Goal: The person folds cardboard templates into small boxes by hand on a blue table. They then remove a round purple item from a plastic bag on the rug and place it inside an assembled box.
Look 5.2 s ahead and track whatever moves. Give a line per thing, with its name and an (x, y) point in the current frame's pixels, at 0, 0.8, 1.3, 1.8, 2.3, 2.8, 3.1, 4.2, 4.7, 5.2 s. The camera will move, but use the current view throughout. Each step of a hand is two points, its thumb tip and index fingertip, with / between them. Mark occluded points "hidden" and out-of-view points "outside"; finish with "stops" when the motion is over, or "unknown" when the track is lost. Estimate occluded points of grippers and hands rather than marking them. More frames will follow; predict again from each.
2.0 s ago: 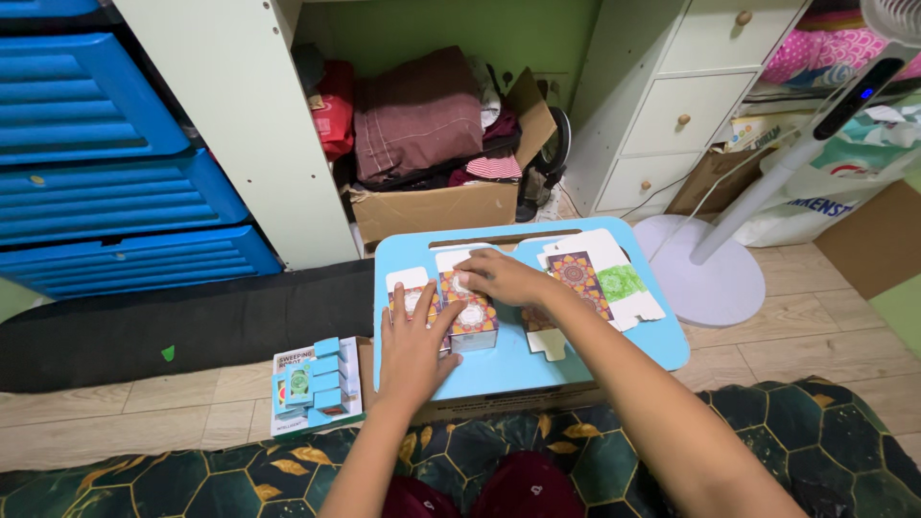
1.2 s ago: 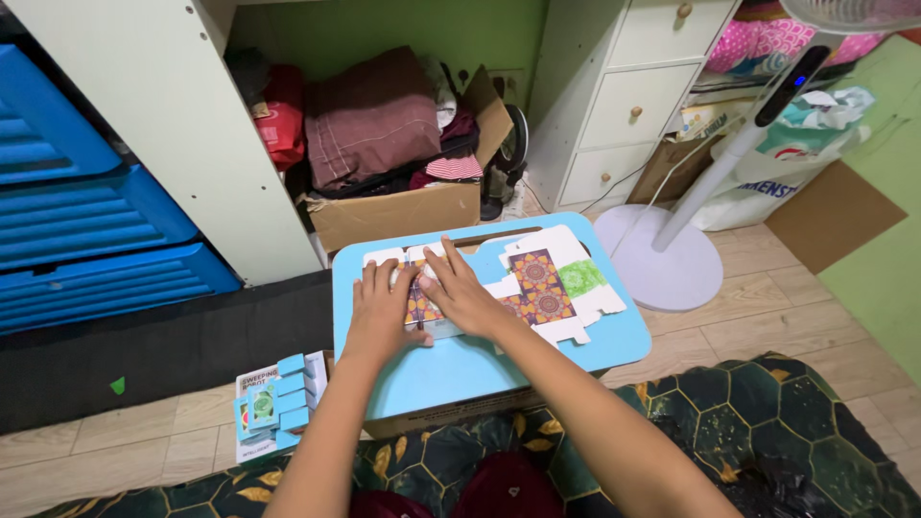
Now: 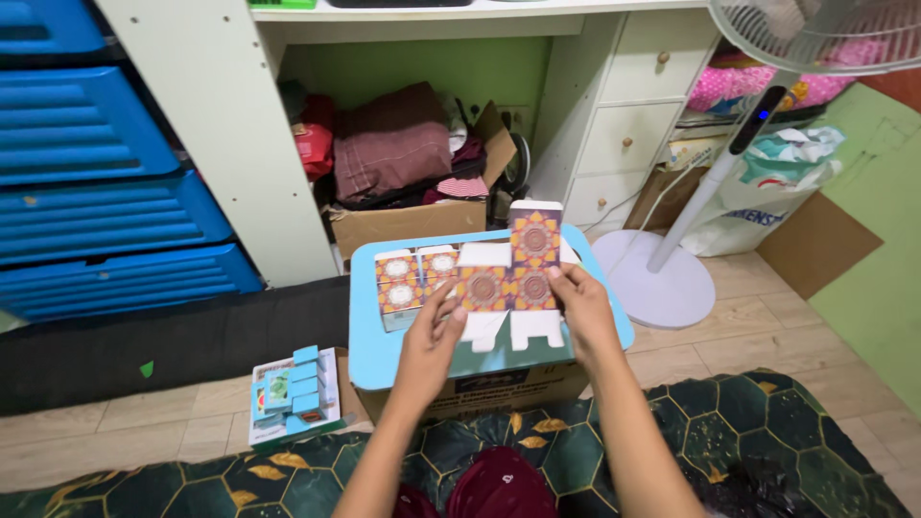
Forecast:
purple and orange patterned cardboard box template: (515, 285) (458, 286) (421, 287) (413, 270) (406, 283) (407, 301) (403, 298) (411, 303) (417, 313) (439, 300)
left hand: (460, 315)/(452, 287) (417, 291)/(384, 247) (365, 285)/(384, 262) (400, 292)/(392, 270) (381, 274)/(414, 276) (377, 265)/(417, 258) (370, 275)/(412, 277) (350, 315)/(410, 271) (368, 322)/(425, 270) (464, 353)/(417, 249)
right hand: (552, 273)/(543, 272) (490, 272)/(498, 250) (482, 319)/(454, 321) (434, 333)/(427, 297) (439, 313)/(427, 289) (426, 331)/(427, 308) (433, 326)/(429, 305) (420, 337)/(430, 237) (429, 311)/(433, 243) (456, 284)/(443, 268)

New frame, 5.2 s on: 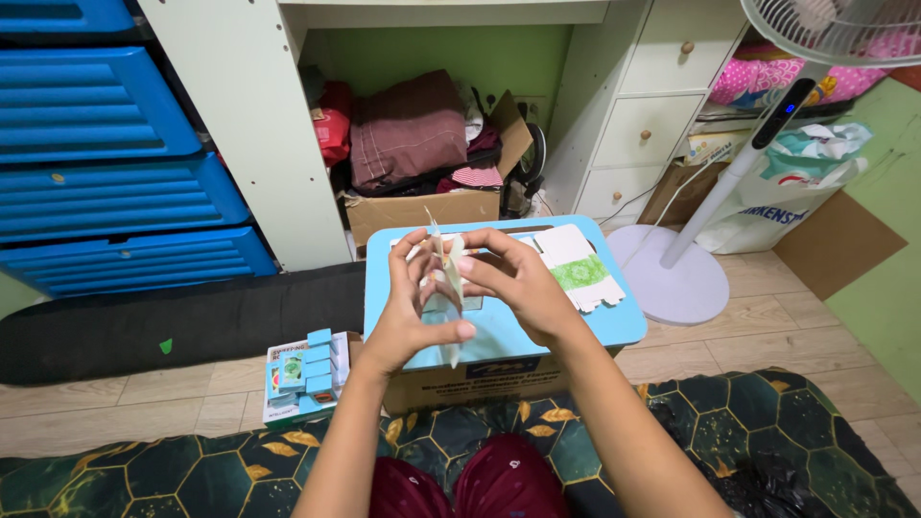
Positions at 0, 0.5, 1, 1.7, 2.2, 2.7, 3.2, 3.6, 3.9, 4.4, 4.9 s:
purple and orange patterned cardboard box template: (448, 278) (439, 272) (446, 262) (420, 259) (450, 256) (439, 241) (463, 245) (479, 254) (481, 255) (473, 254) (453, 261)
left hand: (470, 333)/(424, 231) (488, 317)/(408, 226) (478, 301)/(428, 233) (446, 266)/(380, 217) (423, 258)/(396, 212) (443, 255)/(386, 206) (484, 280)/(432, 197) (499, 303)/(478, 234) (501, 310)/(456, 203) (492, 313)/(464, 232) (465, 303)/(438, 237)
right hand: (463, 264)/(450, 249) (486, 282)/(480, 268) (466, 295)/(457, 264) (447, 286)/(465, 224) (479, 276)/(491, 225) (473, 246)/(502, 186) (509, 222)/(494, 208) (511, 234)/(511, 214) (497, 230)/(511, 206) (489, 236)/(510, 209) (489, 216)/(483, 216)

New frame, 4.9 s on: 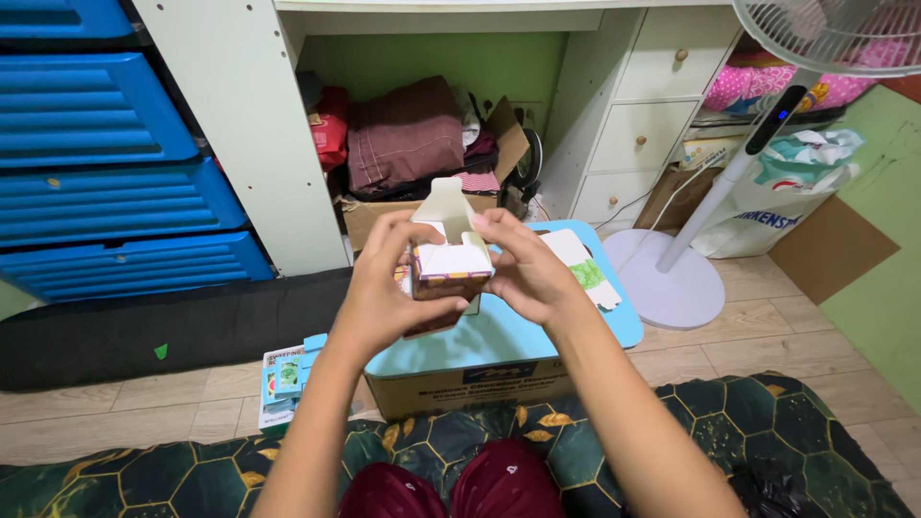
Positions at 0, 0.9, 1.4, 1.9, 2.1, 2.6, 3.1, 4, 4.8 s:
purple and orange patterned cardboard box template: (450, 265) (436, 284) (442, 293) (435, 294) (440, 286) (445, 285) (457, 241) (435, 278) (435, 279)
left hand: (462, 307)/(436, 241) (452, 309)/(431, 251) (458, 316)/(451, 253) (449, 319)/(444, 260) (454, 312)/(443, 253) (466, 306)/(432, 244) (479, 310)/(413, 214) (461, 315)/(432, 236) (451, 296)/(441, 239)
right hand: (486, 221)/(480, 220) (460, 254)/(452, 233) (464, 244)/(455, 234) (459, 272)/(455, 248) (458, 315)/(455, 241) (461, 307)/(448, 243) (451, 257)/(468, 214) (454, 278)/(472, 257) (461, 272)/(471, 260)

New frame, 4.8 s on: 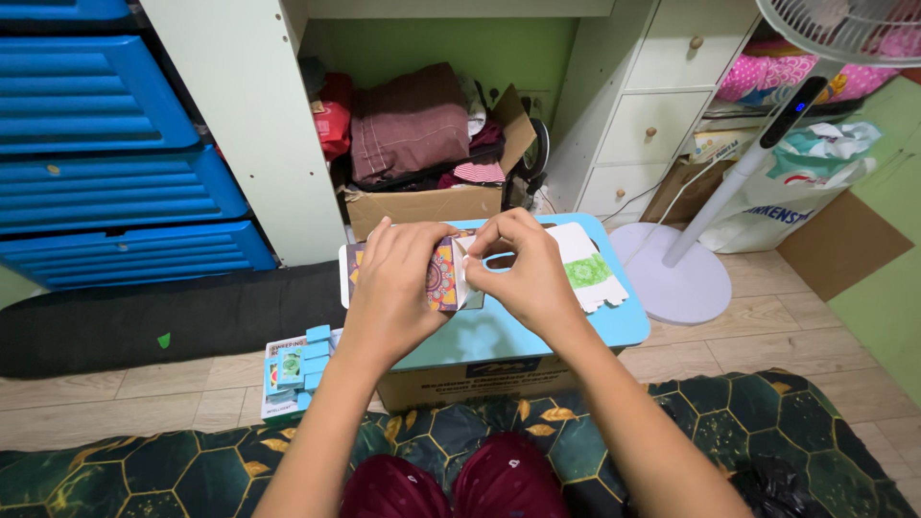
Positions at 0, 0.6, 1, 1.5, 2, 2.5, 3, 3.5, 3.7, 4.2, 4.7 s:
purple and orange patterned cardboard box template: (440, 273) (444, 271) (446, 265) (451, 266) (454, 266) (462, 263) (472, 260) (477, 258) (476, 259) (472, 257) (470, 252)
left hand: (457, 291)/(448, 232) (456, 292)/(452, 229) (454, 276)/(449, 218) (443, 276)/(451, 217) (473, 285)/(466, 222) (484, 283)/(471, 216) (499, 286)/(476, 221) (490, 280)/(479, 213) (503, 285)/(478, 217) (493, 287)/(468, 212) (498, 282)/(464, 211)
right hand: (468, 267)/(478, 255) (472, 272)/(490, 244) (469, 262)/(474, 252) (468, 257)/(477, 235) (476, 266)/(482, 251) (479, 257)/(487, 248) (493, 256)/(508, 232) (483, 254)/(513, 230) (489, 254)/(511, 227) (484, 255)/(502, 226) (499, 236)/(506, 218)

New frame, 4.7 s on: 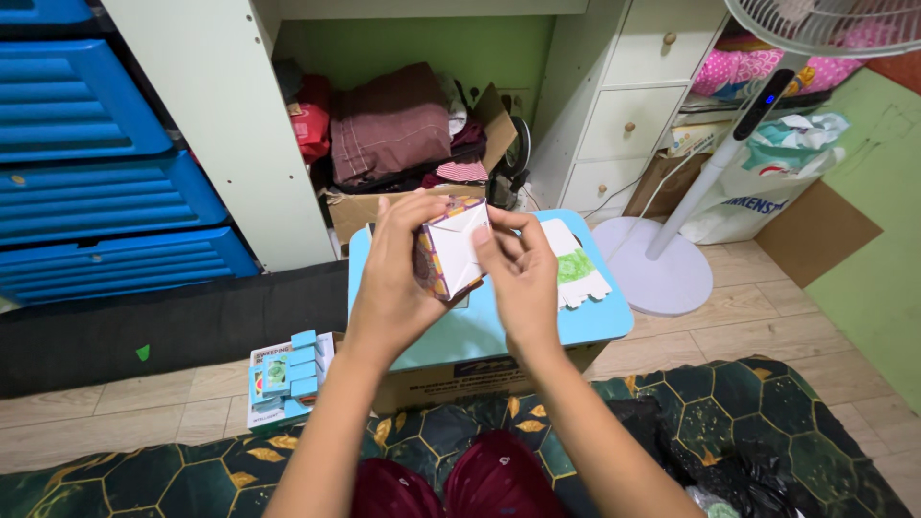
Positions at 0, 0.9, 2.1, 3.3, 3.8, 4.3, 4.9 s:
purple and orange patterned cardboard box template: (450, 250) (436, 254) (442, 261) (499, 263) (496, 279) (496, 291) (496, 291)
black plastic bag: (705, 460) (705, 460) (705, 460) (705, 460) (705, 460) (705, 460) (715, 477)
left hand: (479, 279)/(443, 210) (434, 286)/(397, 229) (437, 304)/(407, 240) (478, 300)/(469, 273) (455, 330)/(442, 291) (513, 319)/(510, 287) (660, 436)/(670, 404)
right hand: (480, 233)/(486, 215) (442, 311)/(463, 220) (473, 272)/(471, 242) (520, 284)/(530, 264) (514, 284)/(522, 278) (539, 297)/(552, 281) (674, 424)/(692, 412)

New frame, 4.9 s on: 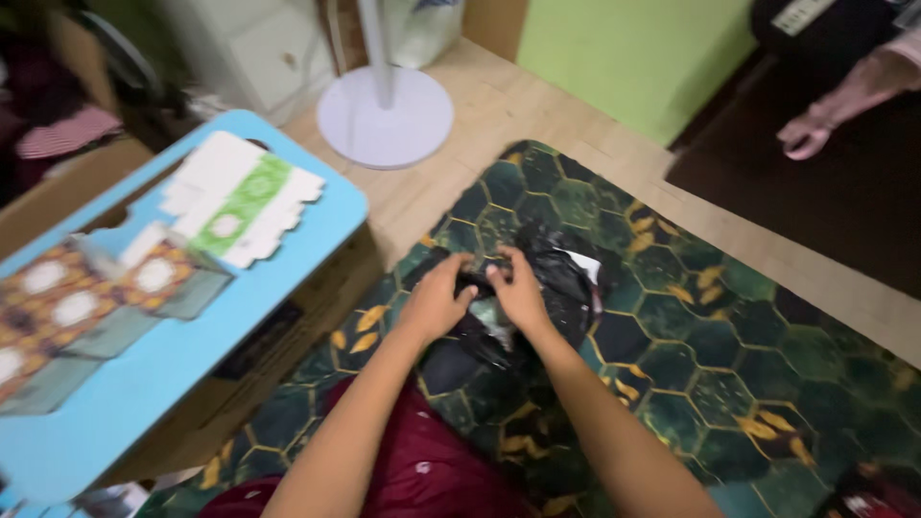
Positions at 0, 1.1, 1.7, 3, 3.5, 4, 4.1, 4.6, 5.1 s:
black plastic bag: (521, 299) (512, 293) (488, 261) (488, 269) (477, 265) stops
bubble-wrapped pack of round colored items: (492, 317) (492, 317) (492, 317) (492, 317) (492, 317) (476, 266) stops
left hand: (474, 292)/(468, 259) (482, 323)/(455, 289) (445, 328)/(455, 302) (459, 338)/(451, 328) (447, 318)/(446, 308) (471, 336)/(448, 295) (474, 338)/(448, 297) (459, 323)/(443, 319) (450, 324)/(438, 327)
right hand: (489, 268)/(497, 247) (513, 319)/(546, 320) (471, 323)/(479, 285) (478, 317)/(508, 304) (495, 300)/(506, 304) (491, 326)/(503, 303) (492, 309)/(501, 298) (489, 316)/(477, 305) (492, 305)/(481, 278)

